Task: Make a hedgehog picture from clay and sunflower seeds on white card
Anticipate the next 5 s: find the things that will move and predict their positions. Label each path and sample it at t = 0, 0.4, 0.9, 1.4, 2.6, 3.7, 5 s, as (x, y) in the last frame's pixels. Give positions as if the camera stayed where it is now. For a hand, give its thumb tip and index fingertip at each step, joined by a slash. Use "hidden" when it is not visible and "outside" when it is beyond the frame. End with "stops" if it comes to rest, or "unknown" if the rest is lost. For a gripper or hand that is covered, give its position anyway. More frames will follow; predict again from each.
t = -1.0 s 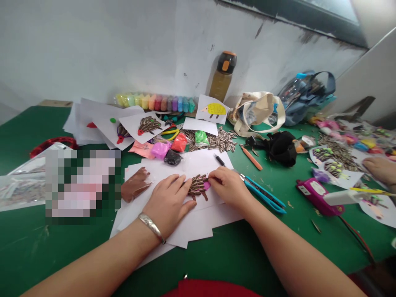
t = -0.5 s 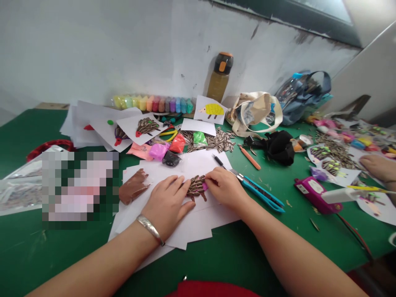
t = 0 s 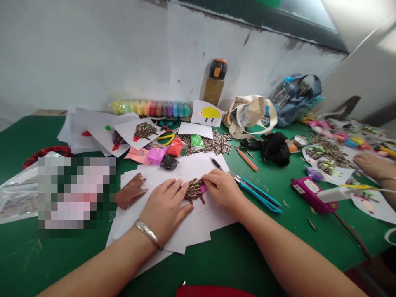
right hand: (205, 180)/(200, 183) (205, 180)/(199, 183) (220, 160)/(213, 163) (207, 154)/(206, 158) (210, 182)/(206, 184) (205, 185)/(203, 191) (209, 187)/(209, 192)

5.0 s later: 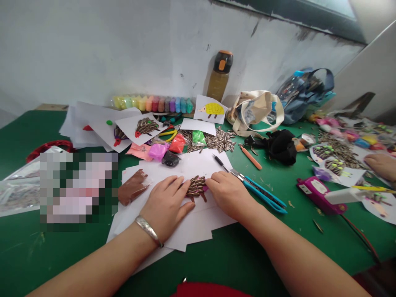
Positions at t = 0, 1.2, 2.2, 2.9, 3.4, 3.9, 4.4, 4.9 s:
striped sunflower seed: hidden hidden hidden hidden hidden hidden (223, 152) (206, 186)
right hand: (211, 184)/(211, 190) (209, 184)/(211, 192) (217, 177)/(213, 182) (232, 154)/(226, 155) (231, 154)/(227, 156) (232, 154)/(226, 155) (228, 153)/(224, 152) (213, 184)/(207, 185)

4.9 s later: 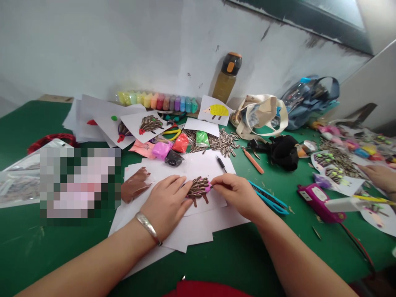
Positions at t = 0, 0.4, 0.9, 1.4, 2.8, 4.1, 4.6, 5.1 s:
right hand: (217, 186)/(210, 186) (214, 187)/(209, 190) (212, 187)/(207, 189) (212, 188)/(210, 191) (212, 187)/(208, 190) (234, 158)/(226, 156) (236, 156)/(230, 155) (235, 153)/(230, 154)

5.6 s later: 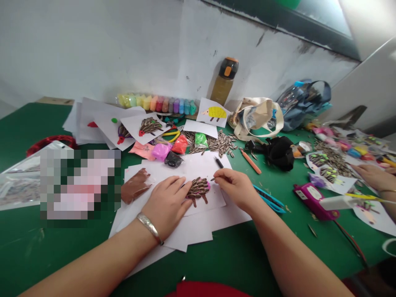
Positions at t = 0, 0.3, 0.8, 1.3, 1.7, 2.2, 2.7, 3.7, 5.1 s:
right hand: (218, 180)/(214, 180) (217, 180)/(212, 180) (215, 178)/(209, 180) (213, 181)/(206, 180) (214, 182)/(210, 185) (228, 157)/(220, 158) (220, 154)/(215, 157) (205, 160)/(204, 162) (212, 185)/(207, 188)

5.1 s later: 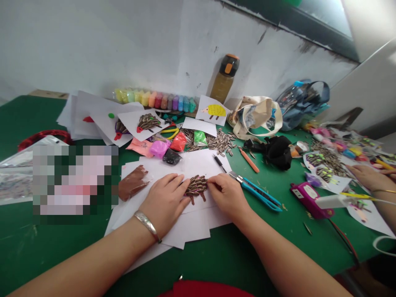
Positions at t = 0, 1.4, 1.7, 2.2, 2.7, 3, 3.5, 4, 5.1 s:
right hand: (210, 183)/(205, 186) (213, 181)/(207, 183) (213, 181)/(206, 182) (214, 184)/(201, 177) (213, 180)/(196, 175) (213, 181)/(196, 177) (214, 182)/(202, 177) (212, 184)/(200, 180) (217, 182)/(204, 176)

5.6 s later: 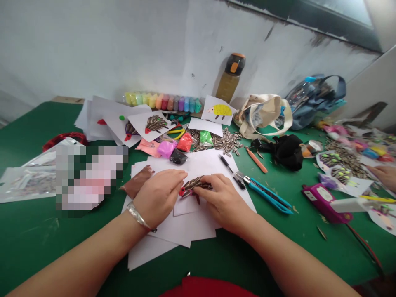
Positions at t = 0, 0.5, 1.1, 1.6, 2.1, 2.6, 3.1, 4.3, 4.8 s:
clay hedgehog with seed spines on white card: (194, 186) (194, 187) (186, 194) (191, 187) stops
left hand: (181, 181)/(188, 175) (185, 188)/(184, 191) (177, 180)/(177, 185) (182, 184)/(181, 188) (186, 188)/(186, 191) (189, 189)/(185, 193) (188, 188)/(184, 193) (188, 188)/(187, 190) (188, 189)/(187, 189)
right hand: (209, 194)/(193, 191) (209, 189)/(197, 187) (189, 197)/(185, 198) (197, 193)/(189, 192) (195, 190)/(191, 193) (197, 191)/(193, 193) (198, 190)/(195, 193) (196, 192)/(189, 195) (195, 191)/(187, 196)

